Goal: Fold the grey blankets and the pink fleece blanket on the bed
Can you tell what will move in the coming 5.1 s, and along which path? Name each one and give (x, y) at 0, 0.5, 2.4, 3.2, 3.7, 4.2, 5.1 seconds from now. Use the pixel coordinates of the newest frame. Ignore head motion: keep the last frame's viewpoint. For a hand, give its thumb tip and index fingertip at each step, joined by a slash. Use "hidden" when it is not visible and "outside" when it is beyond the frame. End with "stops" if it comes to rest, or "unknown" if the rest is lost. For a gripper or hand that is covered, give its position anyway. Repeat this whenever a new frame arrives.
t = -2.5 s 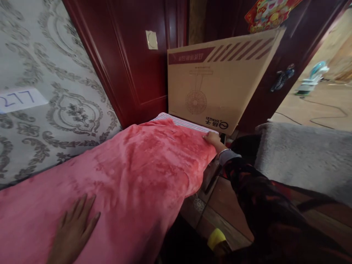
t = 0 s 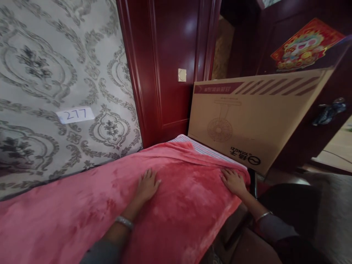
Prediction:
pink fleece blanket: (124, 202) (129, 195) (122, 208) (119, 213) (119, 210) (120, 210) (134, 198)
right hand: (223, 175)/(221, 171) (192, 144)/(193, 141) (170, 155)/(172, 157) (174, 155)/(173, 152) (178, 142)/(177, 143) (186, 143)/(186, 138) (226, 155)/(227, 156)

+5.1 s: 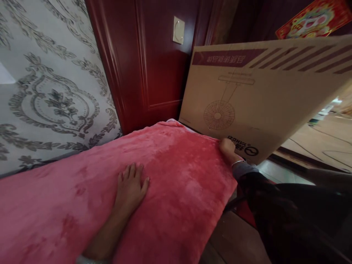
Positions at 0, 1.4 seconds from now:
pink fleece blanket: (110, 198) (102, 203)
left hand: (145, 178)/(141, 166) (148, 183)/(148, 172)
right hand: (220, 145)/(220, 145) (172, 123)/(174, 119)

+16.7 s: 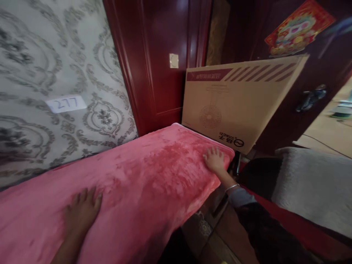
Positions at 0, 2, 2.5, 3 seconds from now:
pink fleece blanket: (118, 191) (121, 211) (121, 214) (116, 213)

